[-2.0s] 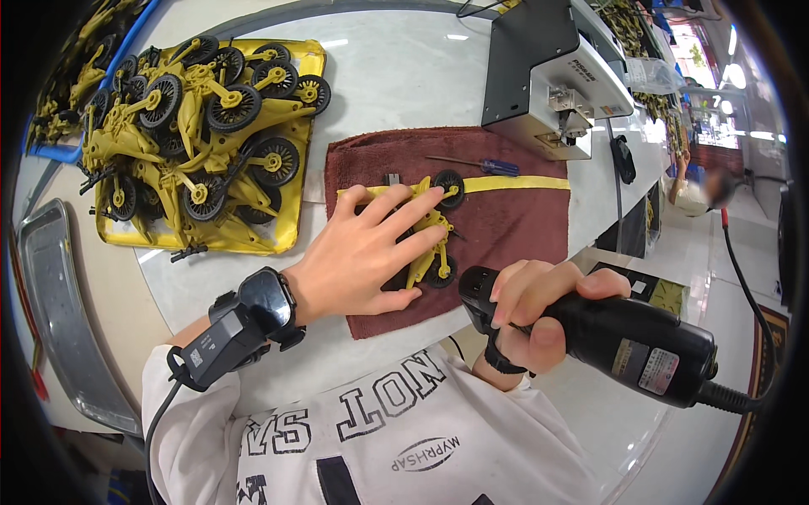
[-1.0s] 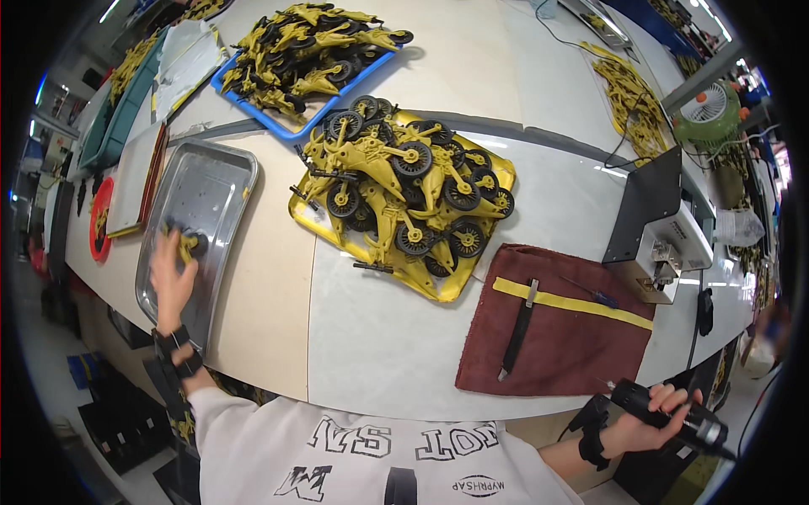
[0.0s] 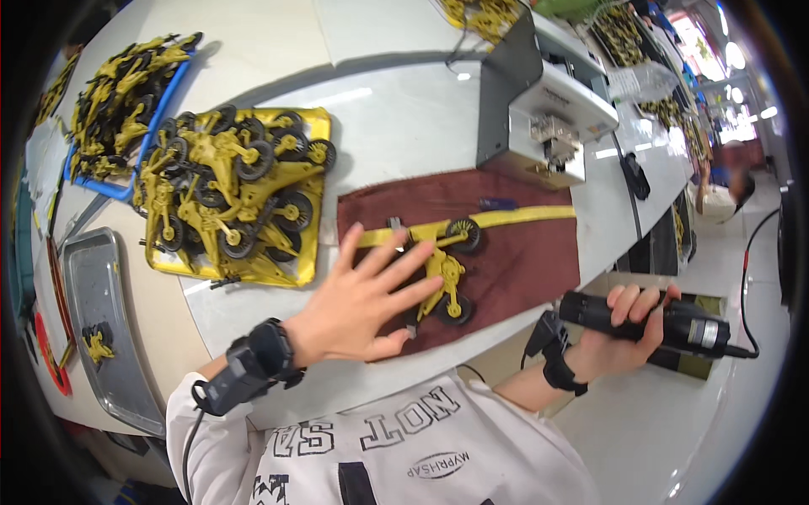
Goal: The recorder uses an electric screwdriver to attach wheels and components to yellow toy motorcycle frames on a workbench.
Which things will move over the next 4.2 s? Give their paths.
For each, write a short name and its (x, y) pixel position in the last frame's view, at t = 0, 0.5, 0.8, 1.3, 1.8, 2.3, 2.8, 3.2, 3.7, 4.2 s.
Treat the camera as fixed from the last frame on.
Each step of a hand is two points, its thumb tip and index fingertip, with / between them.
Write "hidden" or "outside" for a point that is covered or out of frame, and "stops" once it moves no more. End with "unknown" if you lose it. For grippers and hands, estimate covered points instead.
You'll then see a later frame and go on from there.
black electric screwdriver: (647, 321) (634, 298) (687, 210) (642, 219) (564, 254) (647, 278) (646, 244) (583, 205) (606, 240) (636, 222)
left hand: (402, 328)/(437, 281) (422, 325)/(447, 252) (415, 333)/(429, 256) (422, 323)/(451, 285) (423, 331)/(450, 295) (418, 327)/(447, 293) (415, 326)/(439, 288) (418, 330)/(440, 286) (420, 322)/(440, 278) (416, 326)/(439, 261)
right hand: (661, 314)/(672, 284) (648, 285)/(658, 251) (693, 173)/(707, 156) (634, 200)/(651, 146) (516, 256)/(564, 169) (684, 284)/(687, 211) (636, 231)/(659, 164) (532, 184)/(567, 142) (540, 208)/(600, 158) (614, 202)/(645, 154)

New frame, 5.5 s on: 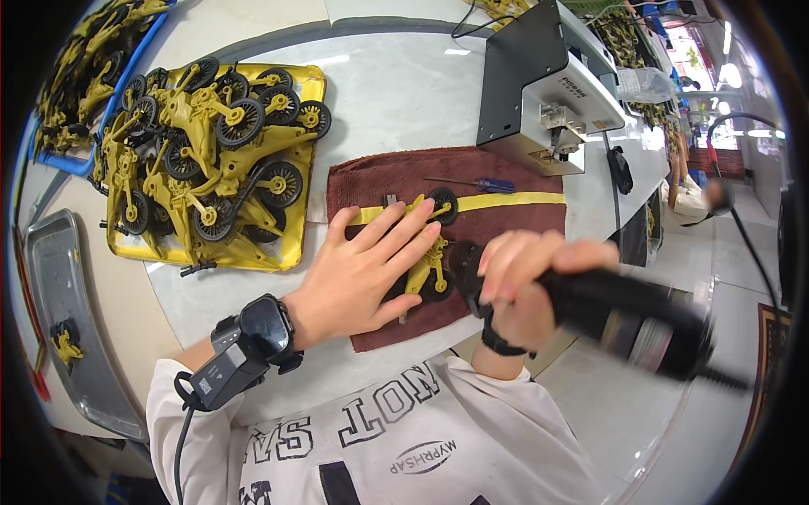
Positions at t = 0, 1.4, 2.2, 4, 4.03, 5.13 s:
black electric screwdriver: (588, 303) (539, 405) (612, 313) (620, 312) (618, 312) (678, 144)
yellow toy motorcycle: (425, 245) (427, 245) hidden (83, 404) stops
yellow toy motorcycle: (200, 124) (200, 124) (200, 124) (191, 133) (194, 131) (426, 244)
right hand: (528, 297)/(572, 252) (431, 388)/(477, 345) (600, 322)/(640, 237) (639, 309)/(645, 275) (637, 306)/(642, 274) (672, 113)/(688, 111)

